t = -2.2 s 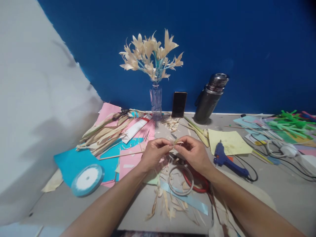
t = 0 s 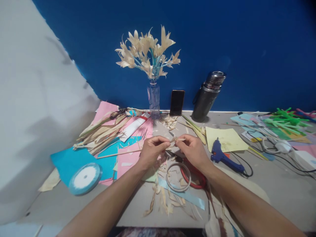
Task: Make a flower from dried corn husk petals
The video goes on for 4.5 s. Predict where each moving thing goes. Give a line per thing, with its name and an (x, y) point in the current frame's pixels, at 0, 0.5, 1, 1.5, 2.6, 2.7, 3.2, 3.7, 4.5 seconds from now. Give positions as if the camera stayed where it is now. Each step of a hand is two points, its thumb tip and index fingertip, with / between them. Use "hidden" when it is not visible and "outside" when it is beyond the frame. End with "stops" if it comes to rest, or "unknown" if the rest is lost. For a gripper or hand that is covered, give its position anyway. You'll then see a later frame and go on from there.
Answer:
right hand: (177, 141)/(176, 145) (176, 143)/(175, 147) (175, 143)/(175, 147) (174, 144)/(176, 150) (173, 144)/(174, 147) (173, 143)/(174, 147) (172, 144)/(173, 149) (171, 144)/(173, 150) (173, 147)/(172, 148)

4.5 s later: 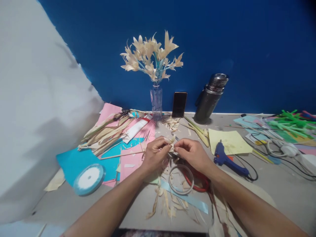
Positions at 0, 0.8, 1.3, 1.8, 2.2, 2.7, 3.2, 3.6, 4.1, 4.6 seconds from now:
blue hot glue gun: (225, 159) (225, 159) (225, 159) (225, 159) (226, 158) (228, 155) (237, 156) (253, 151) (201, 166) (200, 164)
yellow paper sheet: (229, 142) (229, 142) (229, 142) (229, 142) (229, 142) (229, 142) (222, 144) (219, 145) (219, 141) (219, 141)
left hand: (171, 145)/(173, 149) (176, 151)/(175, 153) (175, 147)/(172, 151) (177, 148)/(171, 151) (179, 150)/(174, 152) (178, 148)/(172, 151) (179, 150)/(173, 153) stops
right hand: (176, 149)/(175, 150) (174, 152)/(177, 150) (180, 144)/(182, 149) (216, 151)/(220, 153) (227, 162)/(229, 161) (232, 161)/(227, 157) (235, 162)/(228, 159) (244, 158)/(238, 157) (202, 175)/(202, 174) (200, 174)/(203, 175)

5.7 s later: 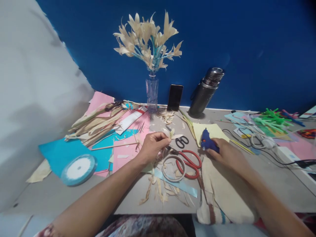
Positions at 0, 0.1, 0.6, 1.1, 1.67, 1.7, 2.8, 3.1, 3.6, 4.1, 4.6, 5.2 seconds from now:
small corn husk flower: (171, 135) (172, 135) (175, 137) (175, 139) (174, 139) (174, 139) (171, 140) (169, 140) (170, 140) (173, 141) stops
left hand: (172, 140)/(168, 144) (172, 140)/(168, 144) (174, 143)/(172, 145) (174, 143)/(173, 143) (174, 143)/(171, 145) (174, 143)/(171, 145) (167, 142)/(168, 147) (166, 141)/(167, 146) (168, 141)/(170, 145) (170, 144)/(173, 148) (171, 146)/(173, 151) (171, 145)/(174, 146)
right hand: (209, 149)/(209, 143) (208, 149)/(207, 144) (180, 137)/(179, 145) (179, 138)/(178, 145) (178, 138)/(177, 146) (178, 138)/(177, 146) (174, 142)/(173, 146) (171, 144)/(170, 146) (174, 141)/(174, 145) (173, 144)/(175, 145) (174, 148)/(177, 146) (175, 144)/(176, 145)

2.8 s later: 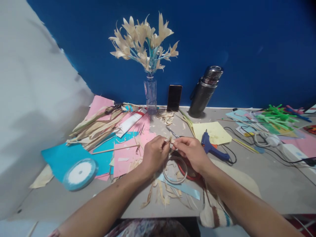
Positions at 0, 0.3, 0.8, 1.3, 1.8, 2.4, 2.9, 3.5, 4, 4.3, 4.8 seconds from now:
small corn husk flower: (171, 142) (169, 141) (170, 142) (173, 142) (174, 145) (174, 143) (166, 137) (161, 133) (156, 129) stops
single corn husk petal: hidden hidden hidden hidden hidden hidden hidden hidden hidden (171, 116) (171, 133)
left hand: (167, 143)/(168, 148) (166, 143)/(168, 147) (168, 142)/(170, 147) (170, 145)/(173, 150) (171, 147)/(173, 153) (171, 146)/(174, 148) (170, 141)/(167, 145) (165, 138)/(161, 142) (159, 134)/(155, 138) (159, 133)/(155, 137) (160, 132)/(157, 136)
right hand: (173, 143)/(173, 148) (171, 146)/(170, 147) (174, 143)/(174, 146) (173, 145)/(175, 147) (174, 149)/(177, 148) (175, 146)/(177, 146) (175, 145)/(176, 147) (181, 117)/(180, 120) (171, 118)/(171, 118) (171, 116)/(174, 118) (167, 138)/(172, 138)

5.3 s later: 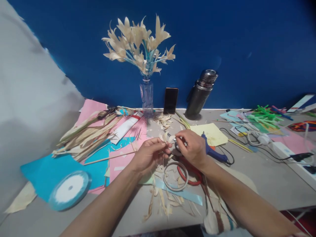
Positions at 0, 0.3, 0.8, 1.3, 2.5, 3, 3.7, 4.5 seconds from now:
single corn husk petal: (174, 139) (180, 136) (181, 133) (175, 139) (173, 146) (173, 146) (173, 145) (172, 142)
right hand: (178, 137)/(176, 138) (181, 136)/(178, 135) (183, 132)/(181, 131) (176, 136)/(174, 138) (175, 144)/(174, 147) (176, 140)/(174, 144) (177, 145)/(177, 148) (179, 146)/(175, 144)

